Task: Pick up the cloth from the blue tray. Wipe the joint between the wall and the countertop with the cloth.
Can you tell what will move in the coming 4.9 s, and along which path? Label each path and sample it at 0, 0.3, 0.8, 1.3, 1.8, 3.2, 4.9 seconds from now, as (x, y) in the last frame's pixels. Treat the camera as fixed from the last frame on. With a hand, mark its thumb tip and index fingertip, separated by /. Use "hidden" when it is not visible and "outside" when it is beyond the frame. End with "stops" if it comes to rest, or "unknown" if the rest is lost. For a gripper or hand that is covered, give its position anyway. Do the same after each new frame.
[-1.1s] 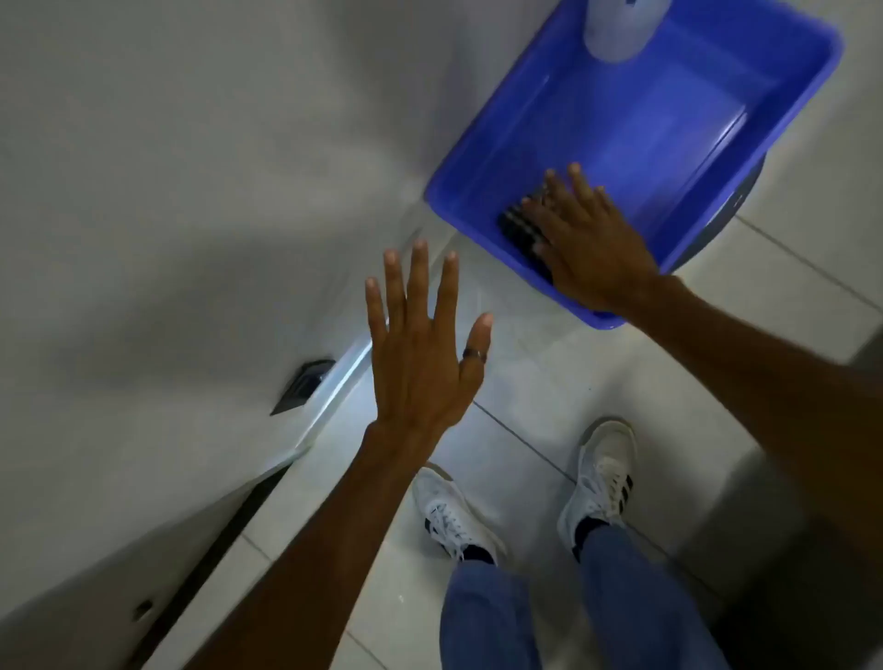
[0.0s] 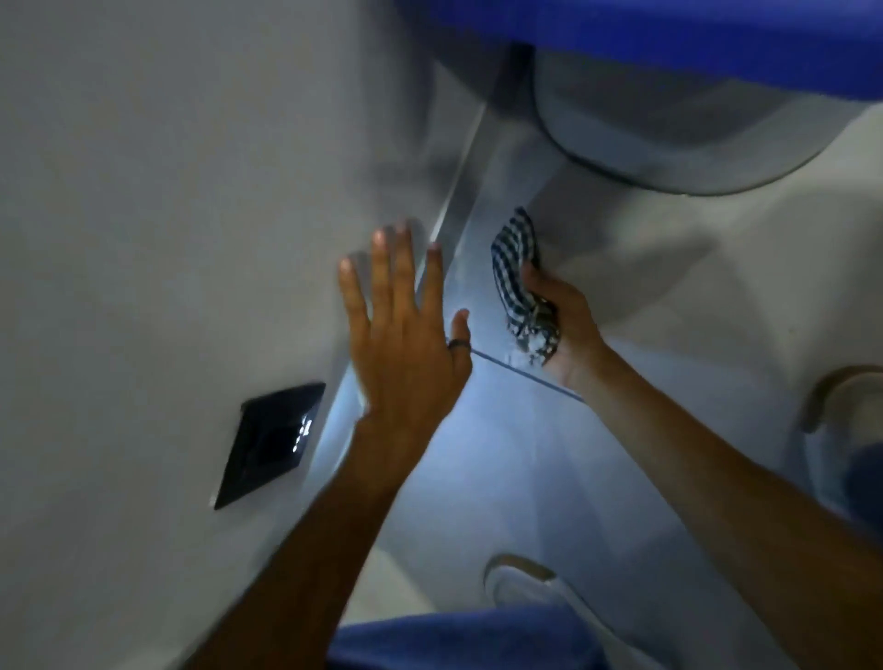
black and white checkered cloth: (521, 287) (472, 177) (406, 344) (484, 121) (414, 318) (421, 298) (394, 462)
left hand: (463, 302)/(423, 231) (438, 250)/(419, 166) (404, 265)/(402, 182) (390, 249)/(403, 177) (390, 246)/(398, 177) (327, 387)/(308, 321) (412, 307)/(371, 222)
right hand: (515, 271)/(502, 263) (470, 180)/(494, 153) (384, 365)/(427, 321) (475, 134)/(501, 116) (391, 339)/(426, 299) (387, 327)/(431, 291) (397, 448)/(390, 394)

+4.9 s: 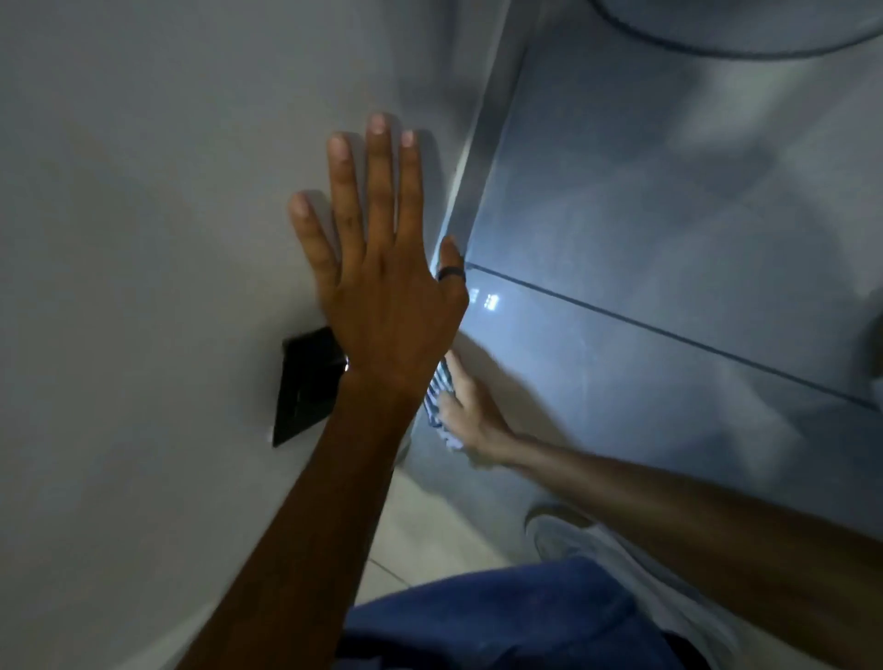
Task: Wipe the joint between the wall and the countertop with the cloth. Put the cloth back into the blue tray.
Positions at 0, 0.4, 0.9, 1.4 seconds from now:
black and white checkered cloth: (440, 401) (817, 65) hidden outside
left hand: (448, 231)/(395, 132) (495, 184)/(385, 63) outside outside
right hand: (441, 387)/(430, 334) (782, 57)/(790, 58) unknown

